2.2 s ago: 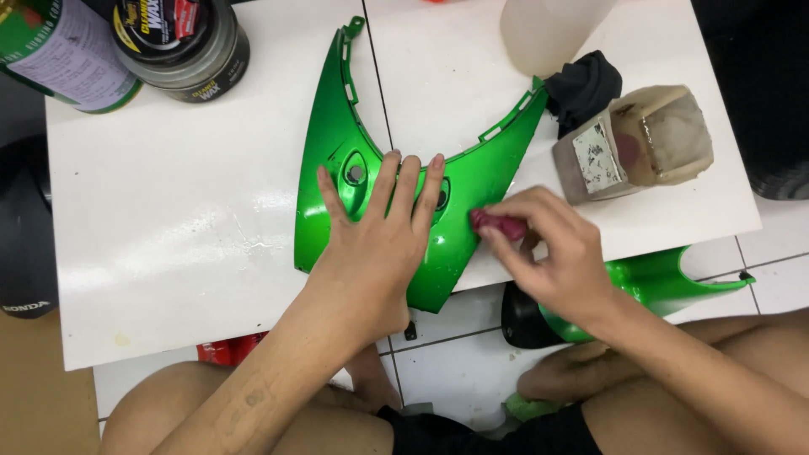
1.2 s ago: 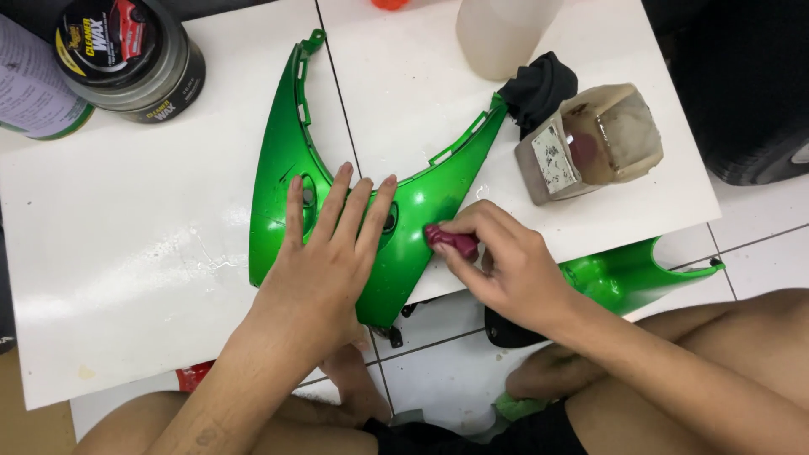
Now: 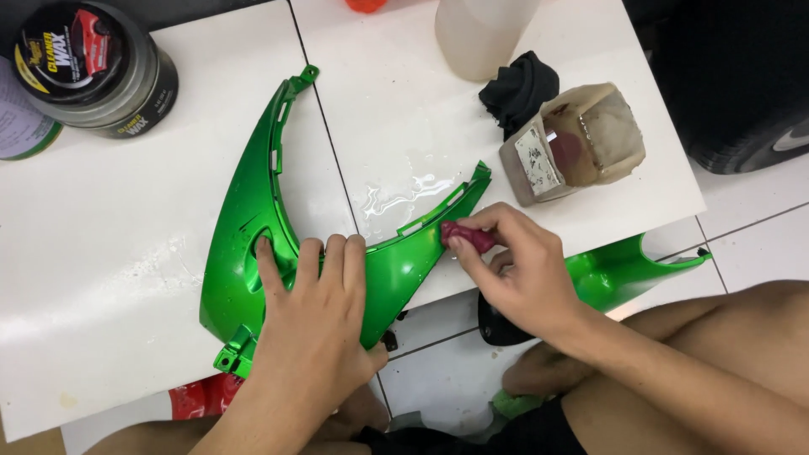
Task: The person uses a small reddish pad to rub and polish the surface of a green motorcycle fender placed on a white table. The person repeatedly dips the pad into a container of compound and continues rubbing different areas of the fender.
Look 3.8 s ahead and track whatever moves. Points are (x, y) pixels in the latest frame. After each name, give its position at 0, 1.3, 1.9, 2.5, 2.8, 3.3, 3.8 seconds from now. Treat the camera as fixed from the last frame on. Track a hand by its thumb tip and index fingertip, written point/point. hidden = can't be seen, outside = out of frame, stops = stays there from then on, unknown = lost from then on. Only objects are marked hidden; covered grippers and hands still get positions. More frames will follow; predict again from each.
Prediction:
green V-shaped motorcycle panel: (310, 278) (324, 276) (347, 287) (348, 289) (346, 280) (343, 273) (350, 254)
small reddish pad: (465, 235) (441, 239) (428, 221) (440, 207) (428, 240) (437, 238) (440, 238)
left hand: (384, 346)/(351, 243) (411, 350)/(370, 240) (408, 289)/(389, 204) (397, 286)/(397, 200) (391, 273)/(395, 196) (381, 241)/(391, 180) (383, 214)/(384, 149)
right hand: (457, 243)/(461, 233) (426, 246)/(434, 239) (416, 224)/(414, 218) (429, 210)/(429, 201) (418, 249)/(412, 236) (424, 244)/(421, 232) (428, 245)/(423, 231)

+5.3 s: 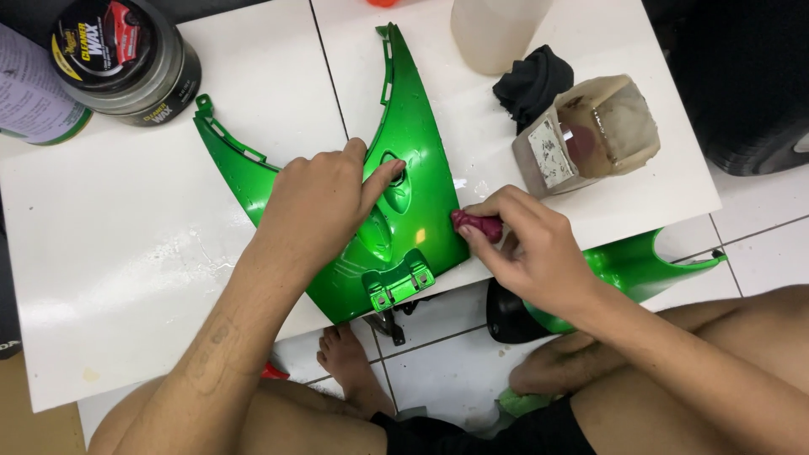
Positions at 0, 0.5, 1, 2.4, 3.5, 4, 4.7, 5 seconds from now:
green V-shaped motorcycle panel: (364, 209) (367, 216) (382, 210) (399, 211) (394, 198) (401, 166) (400, 161) (405, 158)
small reddish pad: (477, 224) (461, 207) (449, 200) (446, 223) (430, 211) (429, 220) (466, 180) (470, 186)
left hand: (399, 170)/(349, 175) (402, 177)/(355, 189) (385, 161)/(351, 195) (373, 171)/(365, 209) (346, 178)/(338, 232) (350, 170)/(340, 225) (375, 169)/(365, 182) (381, 174)/(374, 165)
right hand: (466, 229)/(470, 220) (451, 212)/(445, 199) (439, 205)/(436, 192) (436, 227)/(436, 211) (416, 216)/(413, 198) (415, 224)/(411, 201) (449, 181)/(452, 166) (454, 187)/(458, 171)

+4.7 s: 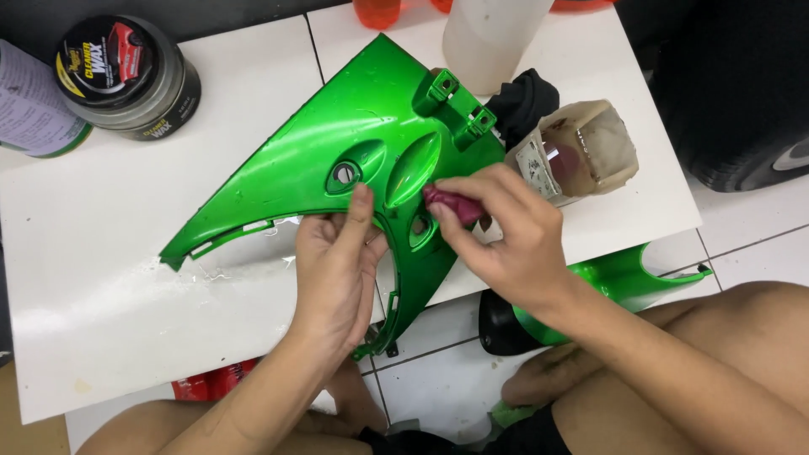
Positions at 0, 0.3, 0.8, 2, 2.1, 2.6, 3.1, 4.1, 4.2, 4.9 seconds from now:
green V-shaped motorcycle panel: (389, 183) (394, 180) (392, 187) (372, 179) (375, 180) (381, 184) (367, 183) (380, 165) (381, 167) (373, 160)
small reddish pad: (451, 202) (455, 208) (454, 221) (455, 222) (447, 238) (472, 222) (487, 211) (456, 203) (436, 236) (443, 225)
left hand: (365, 191)/(356, 203) (371, 196)/(365, 187) (373, 200)/(327, 255) (331, 169)/(327, 168) (334, 172)/(329, 169) (341, 171)/(335, 162) (322, 167)/(318, 170) (335, 158)/(329, 172) (337, 159)/(331, 176) (329, 162)/(327, 189)
right hand: (435, 203)/(438, 189) (440, 209)/(444, 194) (442, 223)/(440, 210) (441, 223)/(447, 212) (433, 238)/(436, 224) (459, 224)/(457, 214) (472, 213)/(473, 203) (438, 217)/(438, 205) (423, 242)/(421, 230) (432, 230)/(427, 222)

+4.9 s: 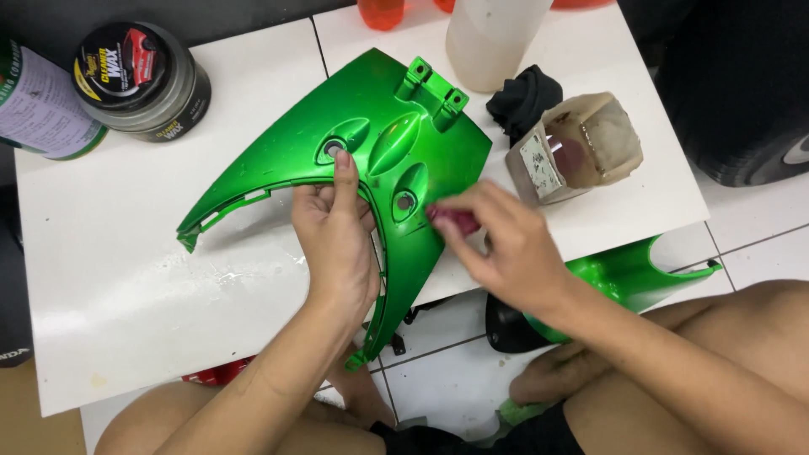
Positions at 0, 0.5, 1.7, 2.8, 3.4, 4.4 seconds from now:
green V-shaped motorcycle panel: (382, 154) (377, 150) (363, 141) (344, 112) (321, 98) (277, 90)
small reddish pad: (451, 217) (438, 248) (432, 221) (433, 224) (425, 247) (409, 287)
left hand: (340, 156)/(337, 183) (338, 157)/(337, 172) (321, 163)/(322, 162) (291, 151)/(300, 147) (271, 119)/(294, 140) (222, 116)/(256, 146)
right hand: (440, 222)/(436, 214) (424, 254)/(422, 240) (422, 223)/(416, 211) (425, 220)/(414, 211) (416, 251)/(412, 236) (398, 286)/(401, 278)

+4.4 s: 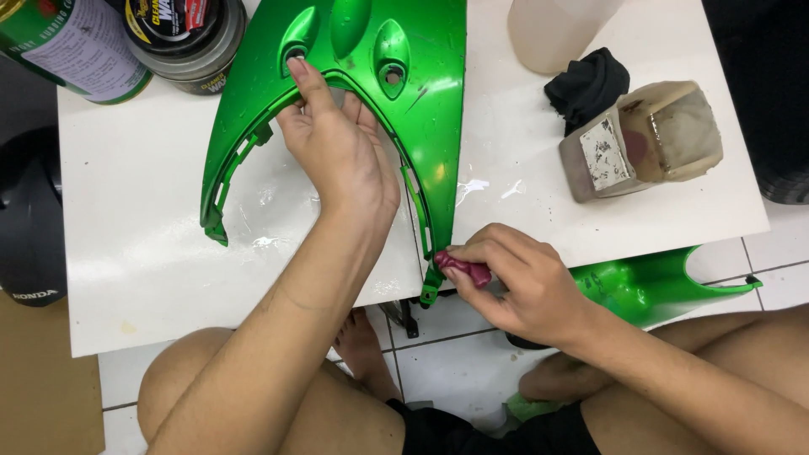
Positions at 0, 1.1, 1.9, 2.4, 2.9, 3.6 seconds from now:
green V-shaped motorcycle panel: (346, 44) (365, 41) (460, 71) (482, 97) (479, 111) (474, 147)
small reddish pad: (461, 267) (485, 226) (528, 179) (556, 159) (538, 179) (654, 135)
left hand: (289, 66)/(314, 104) (304, 62)/(325, 105) (404, 61)/(406, 69) (442, 74)/(434, 89) (445, 75)/(443, 83) (462, 85)/(422, 111)
right hand: (450, 264)/(454, 257) (470, 224)/(467, 213) (513, 178)/(518, 169) (544, 156)/(548, 143) (528, 178)/(540, 165) (650, 141)/(633, 127)

